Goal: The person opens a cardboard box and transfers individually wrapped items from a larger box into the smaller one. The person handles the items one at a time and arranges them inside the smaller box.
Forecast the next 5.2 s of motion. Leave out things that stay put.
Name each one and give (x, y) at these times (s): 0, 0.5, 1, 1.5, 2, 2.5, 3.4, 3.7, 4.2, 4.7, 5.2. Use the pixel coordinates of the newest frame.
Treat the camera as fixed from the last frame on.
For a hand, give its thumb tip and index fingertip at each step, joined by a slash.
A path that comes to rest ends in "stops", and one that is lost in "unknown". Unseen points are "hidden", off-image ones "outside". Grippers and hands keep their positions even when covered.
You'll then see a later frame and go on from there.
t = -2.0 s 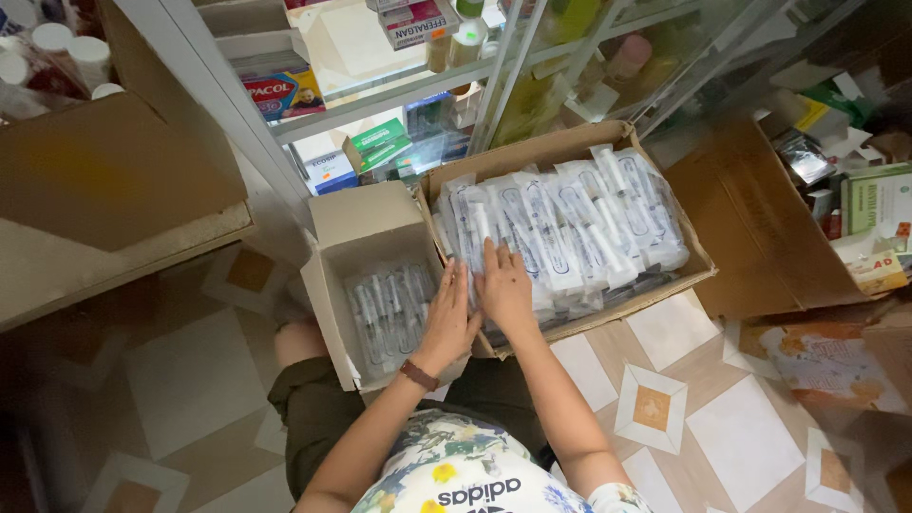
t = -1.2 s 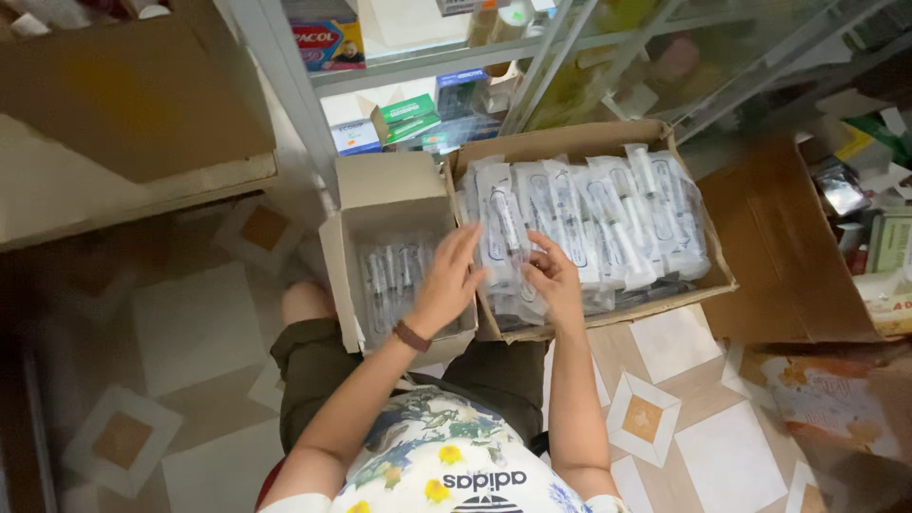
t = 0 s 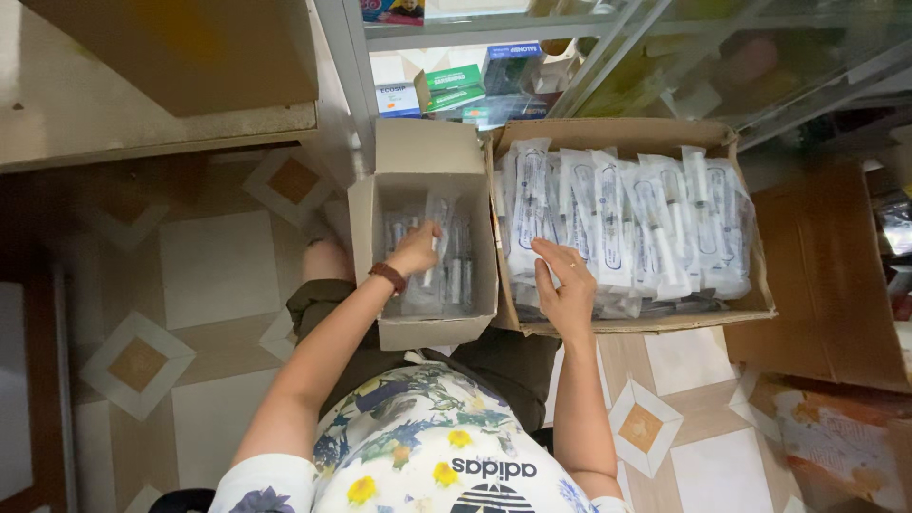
wrapped syringe: (435, 239) (435, 254) (450, 254) (456, 257) hidden hidden hidden hidden hidden hidden hidden
wrapped syringe: (530, 202) (530, 202) (530, 202) (530, 202) (530, 202) (530, 202) (530, 202) (530, 186) (508, 213) (448, 214) (424, 254)
left hand: (430, 254)/(437, 233) (435, 271)/(429, 243) (436, 293)/(439, 264) (438, 272)/(440, 246) (452, 257)/(450, 251) (497, 256)/(500, 232) (503, 268)/(507, 248) (503, 267)/(504, 247) (497, 247)/(505, 236) (442, 240)/(427, 227) (411, 252)/(407, 242)
right hand: (540, 260)/(535, 243) (542, 260)/(538, 245) (544, 261)/(540, 245) (542, 261)/(539, 245) (564, 258)/(564, 241) (526, 239)/(538, 217) (512, 214)/(539, 197) (521, 215)/(540, 192) (541, 244)/(556, 201) (540, 245)/(546, 213) (539, 262)/(542, 237)

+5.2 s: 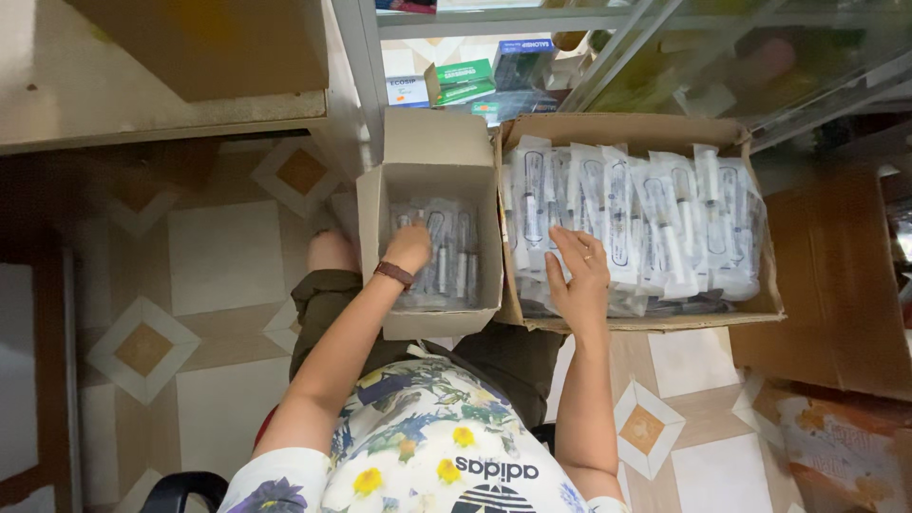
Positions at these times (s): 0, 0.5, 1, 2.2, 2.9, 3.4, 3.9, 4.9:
wrapped syringe: (532, 200) (532, 200) (532, 200) (504, 232) (430, 222) (428, 245) (436, 247) hidden
left hand: (421, 242)/(417, 232) (437, 262)/(434, 262) (443, 248)/(441, 247) (492, 249)/(504, 211) (428, 228)/(419, 202) (420, 237)/(422, 218) (477, 252)/(481, 228) (504, 275)/(511, 246)
right hand: (550, 255)/(555, 230) (542, 254)/(542, 233) (555, 254)/(560, 236) (543, 269)/(539, 268) (539, 247)/(529, 240) (536, 253)/(528, 241) (576, 251)/(576, 242) (542, 245)/(553, 213)

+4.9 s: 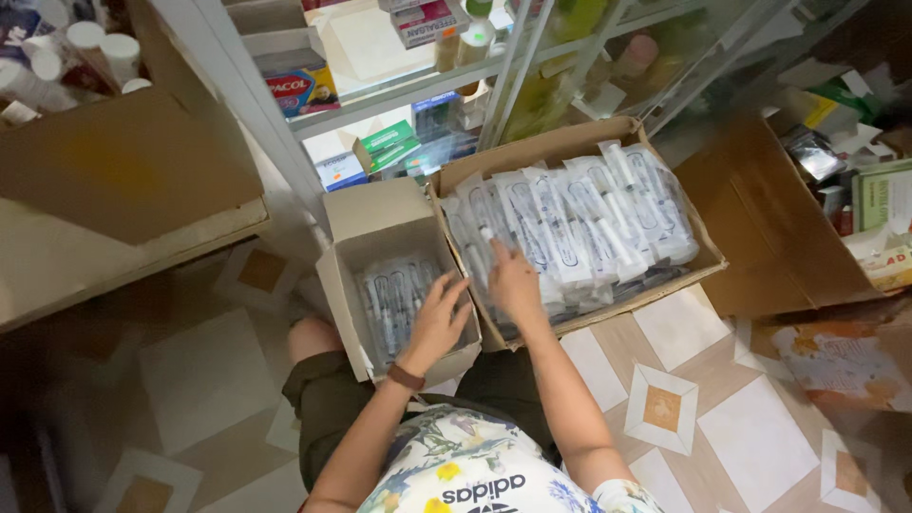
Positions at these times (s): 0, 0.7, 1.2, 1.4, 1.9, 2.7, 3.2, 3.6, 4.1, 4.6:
wrapped syringe: (484, 235) (400, 227) (382, 246) (387, 245) (389, 244) (400, 299) (396, 300) (388, 298) (385, 299) (381, 302)
left hand: (469, 307)/(466, 279) (404, 252)/(405, 237) (389, 269)/(381, 252) (389, 268)/(381, 251) (391, 268)/(378, 248) (401, 282)/(414, 282) (410, 316)/(403, 306) (414, 342)/(411, 334) (405, 332)/(402, 326) (404, 317)/(403, 310)
right hand: (496, 268)/(496, 237) (471, 279)/(473, 247) (474, 277)/(472, 257) (474, 279)/(472, 261) (475, 279)/(469, 264) (476, 279)/(470, 268) (476, 280)/(471, 269) (473, 280)/(467, 269) (472, 279)/(467, 271) (479, 280)/(473, 270)

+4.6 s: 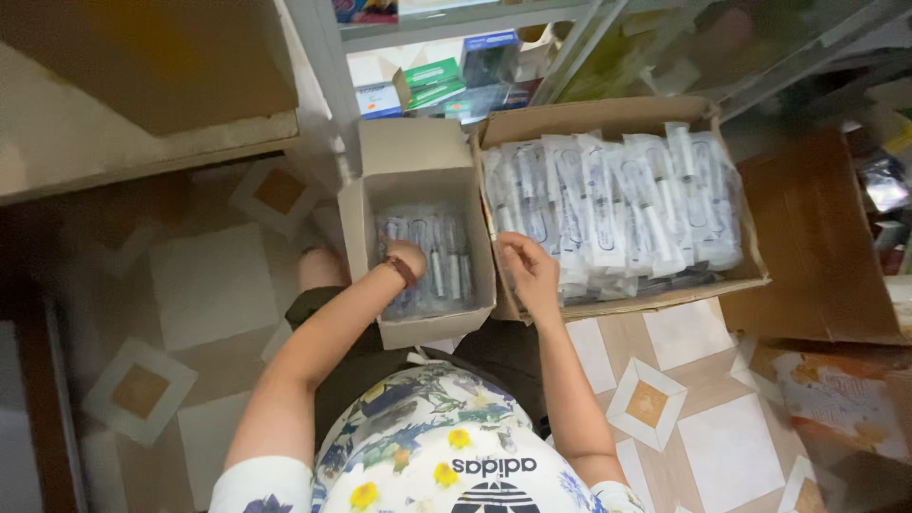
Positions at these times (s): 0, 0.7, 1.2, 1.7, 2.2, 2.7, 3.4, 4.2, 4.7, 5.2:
wrapped syringe: hidden (604, 192) (607, 183) (485, 209) (418, 231) (406, 254) (408, 256) hidden hidden hidden
wrapped syringe: hidden hidden hidden hidden hidden hidden hidden (598, 182) (499, 202) (448, 255)
left hand: (418, 270)/(418, 262) (509, 274)/(512, 238) (507, 267)/(513, 239) (485, 229)/(483, 202) (417, 237)/(403, 201) (407, 244)/(409, 227) (421, 247)/(418, 233) (482, 251)/(487, 236) (498, 225)/(498, 203) (437, 235)/(447, 228)
right hand: (510, 250)/(505, 238) (584, 227)/(614, 205) (618, 226)/(623, 221) (507, 261)/(502, 258) (510, 250)/(504, 240) (510, 252)/(504, 243) (538, 244)/(538, 230) (598, 238)/(601, 225) (506, 257)/(503, 240) (527, 248)/(522, 235)

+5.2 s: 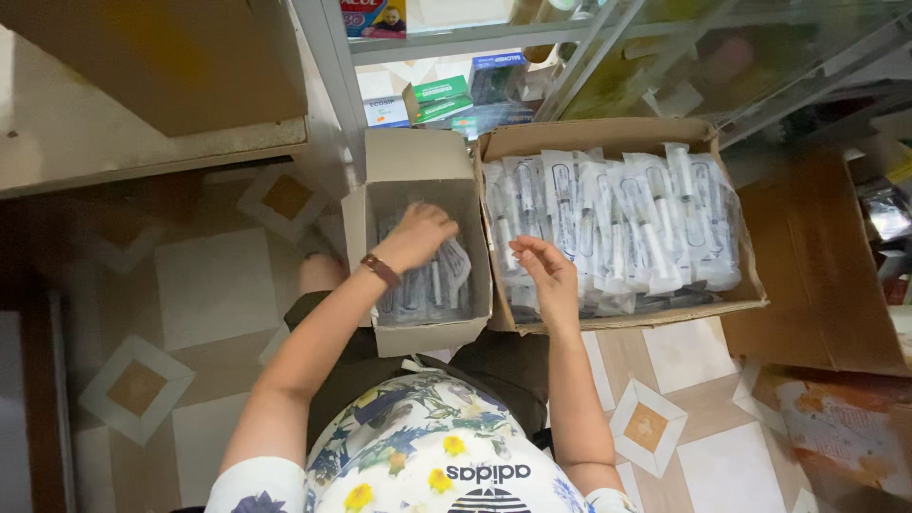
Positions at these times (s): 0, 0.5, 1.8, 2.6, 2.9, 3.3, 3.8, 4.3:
wrapped syringe: (449, 259) (427, 255) (430, 256) hidden hidden hidden hidden hidden
wrapped syringe: hidden hidden (587, 212) (500, 227) (483, 241) (435, 238) (434, 253) (437, 266)
left hand: (438, 240)/(448, 233) (433, 276)/(433, 265) (497, 279)/(500, 245) (509, 261)/(520, 251) (478, 244)/(486, 236) (441, 242)/(430, 232) (430, 271)/(435, 259) (469, 244)/(467, 221)
right hand: (525, 253)/(521, 240) (528, 253)/(521, 241) (542, 253)/(576, 228) (560, 253)/(559, 244) (544, 253)/(546, 230) stops

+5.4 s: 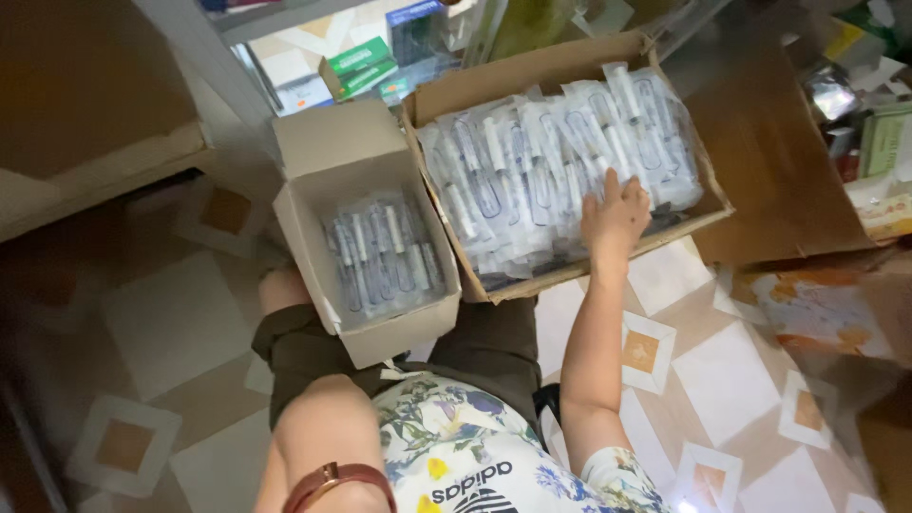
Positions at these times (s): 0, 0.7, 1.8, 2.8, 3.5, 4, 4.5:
wrapped syringe: (596, 160) (569, 140) (404, 234) (419, 239) stops
left hand: (466, 321)/(469, 316) (443, 313)/(459, 307) (400, 232)/(403, 223) (421, 247)/(426, 218) (420, 229)/(420, 216) (419, 261)/(417, 258) (423, 239)/(414, 236)
right hand: (588, 200)/(612, 170) (588, 193)/(605, 169) (484, 203)/(476, 195) (477, 212)/(470, 203) stops

